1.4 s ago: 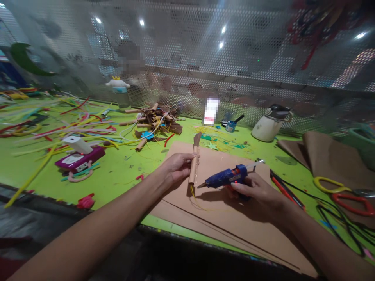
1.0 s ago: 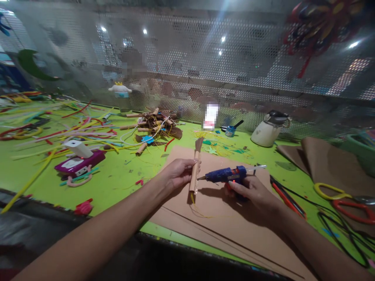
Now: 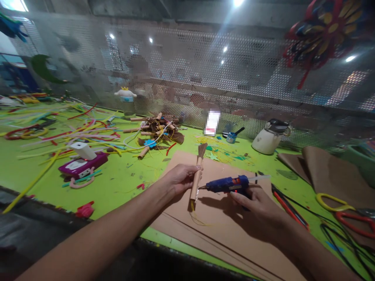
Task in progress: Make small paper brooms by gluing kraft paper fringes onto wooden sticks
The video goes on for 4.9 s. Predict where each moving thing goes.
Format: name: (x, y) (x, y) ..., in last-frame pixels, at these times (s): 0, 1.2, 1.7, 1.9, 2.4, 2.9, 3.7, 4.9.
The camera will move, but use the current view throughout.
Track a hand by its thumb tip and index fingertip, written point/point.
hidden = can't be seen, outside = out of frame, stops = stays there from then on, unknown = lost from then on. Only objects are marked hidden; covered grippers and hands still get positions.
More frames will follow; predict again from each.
blue hot glue gun: (230, 185) (233, 179) (234, 176) (232, 178) (231, 180) (232, 181) hidden (237, 176)

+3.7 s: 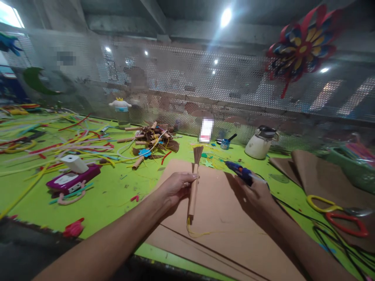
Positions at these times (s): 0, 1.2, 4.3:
small kraft paper broom with yellow string: (194, 184) (193, 180) (182, 208)

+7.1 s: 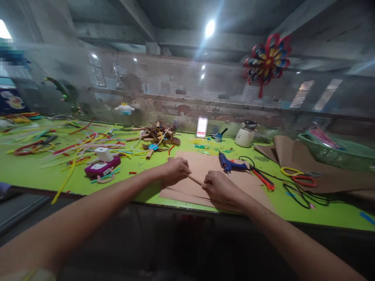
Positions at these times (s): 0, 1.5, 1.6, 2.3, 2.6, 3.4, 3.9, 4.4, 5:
small kraft paper broom with yellow string: (191, 177) (192, 177) (192, 177) (197, 170) (207, 161) (212, 161) (229, 168) (231, 171) (232, 173)
left hand: (190, 175)/(190, 177) (187, 172)/(185, 173) (188, 173)/(186, 175) (189, 158)/(194, 155) (189, 153)/(191, 156) (218, 162)/(220, 159) (232, 181)/(227, 183) (232, 178)/(225, 186) (231, 183)/(226, 189)
right hand: (205, 185)/(207, 188) (206, 188)/(208, 190) (207, 187)/(209, 190) (210, 184)/(213, 188) (218, 175)/(217, 177) (222, 172)/(221, 177) (231, 170)/(227, 172) (227, 171)/(229, 178) (232, 168)/(231, 179)

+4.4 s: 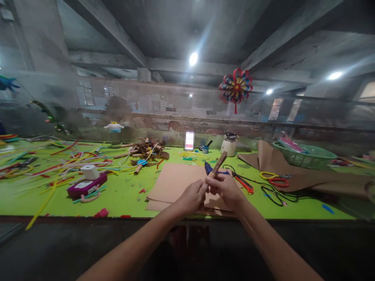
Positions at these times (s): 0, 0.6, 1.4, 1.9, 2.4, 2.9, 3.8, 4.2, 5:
small kraft paper broom with yellow string: (211, 177) (212, 179) (211, 181) (211, 181) (206, 178) (210, 181) (185, 167) (185, 167) (191, 173)
blue hot glue gun: (210, 169) (210, 169) (210, 169) (210, 169) (210, 169) (210, 169) (208, 165) (207, 165) (208, 152)
left hand: (211, 183)/(207, 192) (212, 189)/(209, 196) (210, 189)/(207, 199) (208, 192)/(209, 198) (203, 186)/(209, 184) (211, 188)/(211, 194) (186, 161)/(188, 160) (185, 162)/(189, 163) (193, 168)/(195, 170)
right hand: (207, 178)/(210, 185) (211, 175)/(213, 185) (212, 180)/(205, 181) (215, 174)/(206, 180) (214, 175)/(209, 179) (209, 179)/(209, 186) (215, 170)/(211, 171) (216, 176)/(213, 173) (215, 166)/(216, 170)

